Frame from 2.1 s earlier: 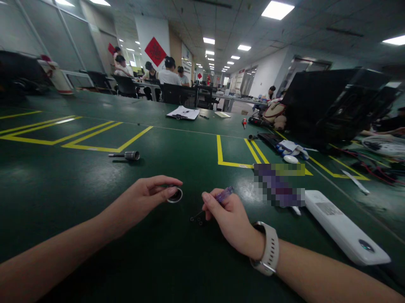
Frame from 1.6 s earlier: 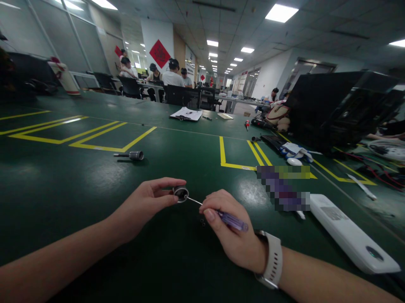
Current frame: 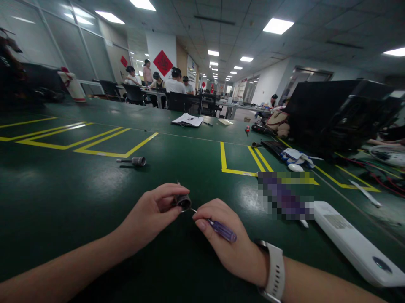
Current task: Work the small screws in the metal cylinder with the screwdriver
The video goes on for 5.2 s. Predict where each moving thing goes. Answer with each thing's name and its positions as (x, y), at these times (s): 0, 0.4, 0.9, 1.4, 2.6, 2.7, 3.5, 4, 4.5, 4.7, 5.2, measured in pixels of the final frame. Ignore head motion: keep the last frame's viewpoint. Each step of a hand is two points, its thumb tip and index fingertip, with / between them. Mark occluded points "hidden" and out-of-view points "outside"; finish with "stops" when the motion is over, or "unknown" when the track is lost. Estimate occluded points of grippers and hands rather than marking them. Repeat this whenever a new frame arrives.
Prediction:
purple-handled screwdriver: (215, 225) (213, 233) (213, 232) (212, 230) (214, 223) (213, 223) (208, 236) (207, 241) (209, 239) (212, 232) (209, 241)
right hand: (200, 225)/(192, 224) (198, 232)/(188, 228) (199, 231)/(188, 225) (198, 229)/(188, 223) (198, 221)/(194, 225) (198, 222)/(193, 224) (195, 231)/(186, 232) (196, 237)/(186, 236) (196, 237)/(186, 231) (199, 233)/(188, 226) (197, 239)/(185, 234)

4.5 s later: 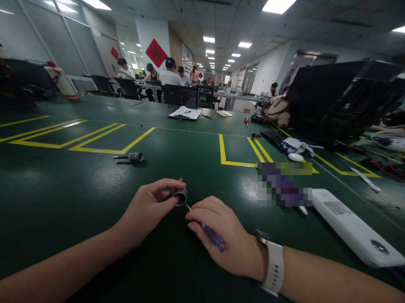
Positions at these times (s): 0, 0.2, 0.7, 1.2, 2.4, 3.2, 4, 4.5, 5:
metal cylinder: (179, 196) (181, 196) (181, 197) (180, 200) (182, 188) (185, 190) (184, 199) stops
purple-handled screwdriver: (207, 231) (209, 224) (207, 233) (205, 240) (226, 194) (233, 198) (216, 228) (213, 234) (212, 237)
left hand: (185, 198)/(187, 187) (186, 199)/(188, 186) (185, 198)/(189, 186) (183, 198)/(190, 189) (185, 194)/(188, 178) (187, 197)/(188, 181) (190, 202)/(191, 189) stops
right hand: (194, 230)/(183, 225) (196, 225)/(185, 219) (194, 231)/(182, 227) (193, 240)/(182, 232) (219, 181)/(222, 199) (219, 190)/(214, 207) (199, 224)/(193, 229) (196, 231)/(190, 234) (195, 233)/(189, 235)

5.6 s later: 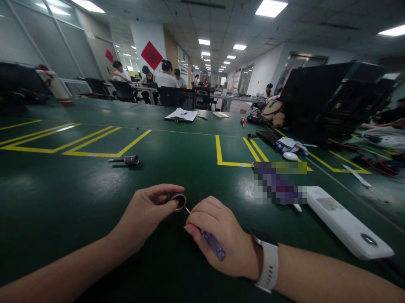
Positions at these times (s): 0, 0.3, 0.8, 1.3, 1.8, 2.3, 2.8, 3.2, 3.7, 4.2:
metal cylinder: (178, 201) (177, 203) (177, 190) (180, 191) (182, 192) (182, 193) (183, 197) (182, 204) stops
purple-handled screwdriver: (206, 236) (217, 222) (223, 193) (221, 193) (221, 196) (218, 223) (217, 234) (213, 236) (210, 244) (208, 244)
left hand: (185, 201)/(185, 190) (183, 201)/(184, 190) (181, 196)/(179, 181) (183, 198)/(184, 184) (185, 197)/(185, 184) (185, 198)/(186, 185) (186, 202)/(188, 188) (188, 203)/(190, 193) stops
right hand: (189, 231)/(184, 234) (200, 213)/(196, 224) (211, 188)/(215, 206) (213, 185)/(212, 202) (209, 190)/(212, 211) (199, 222)/(204, 236) (198, 230)/(192, 230) (194, 231)/(190, 232) (190, 236)/(188, 236) (189, 236)/(187, 235)

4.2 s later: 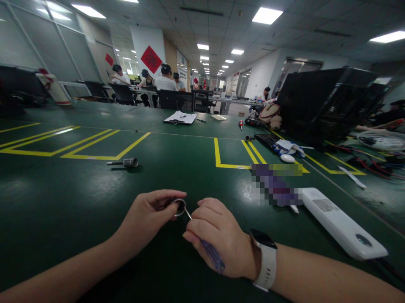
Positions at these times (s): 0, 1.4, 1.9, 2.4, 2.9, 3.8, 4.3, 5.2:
metal cylinder: (178, 207) (188, 177) stops
purple-handled screwdriver: (206, 246) (224, 183) (216, 194) (218, 189) stops
left hand: (183, 205)/(188, 196) (199, 181)/(195, 176) (199, 179)/(190, 181) stops
right hand: (187, 238)/(185, 237) (219, 179)/(213, 180) (206, 195)/(198, 191) (212, 188)/(202, 185) stops

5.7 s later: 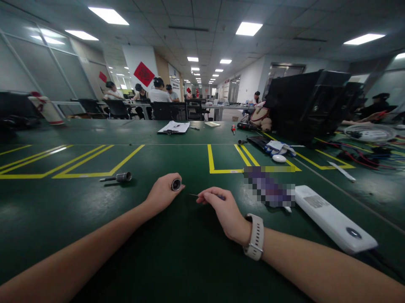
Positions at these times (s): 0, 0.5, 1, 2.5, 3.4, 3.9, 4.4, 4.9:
purple-handled screwdriver: (212, 196) (204, 208) (203, 205) (206, 196) (209, 198) stops
left hand: (184, 186)/(180, 188) (190, 192)/(184, 193) (188, 187)/(182, 190) (188, 191)/(182, 194) (182, 186)/(180, 189) (188, 189)/(183, 190) (188, 192)/(184, 193) (186, 189)/(182, 191)
right hand: (204, 193)/(197, 198) (197, 208)/(188, 211) (196, 206)/(187, 206) (201, 194)/(193, 195) (200, 195)/(194, 200) (197, 198)/(191, 198) stops

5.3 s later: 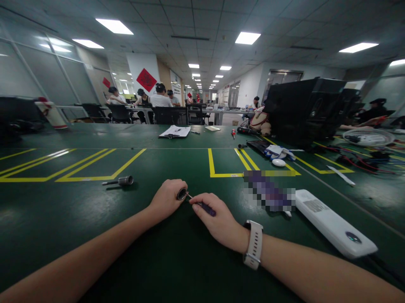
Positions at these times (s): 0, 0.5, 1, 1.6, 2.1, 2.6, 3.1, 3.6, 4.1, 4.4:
right hand: (195, 207)/(188, 203) (197, 204)/(190, 203) (199, 202)/(192, 202) (203, 196)/(196, 197) (199, 200)/(194, 201) (203, 195)/(197, 199) (198, 202)/(190, 205) (203, 195)/(198, 198) stops

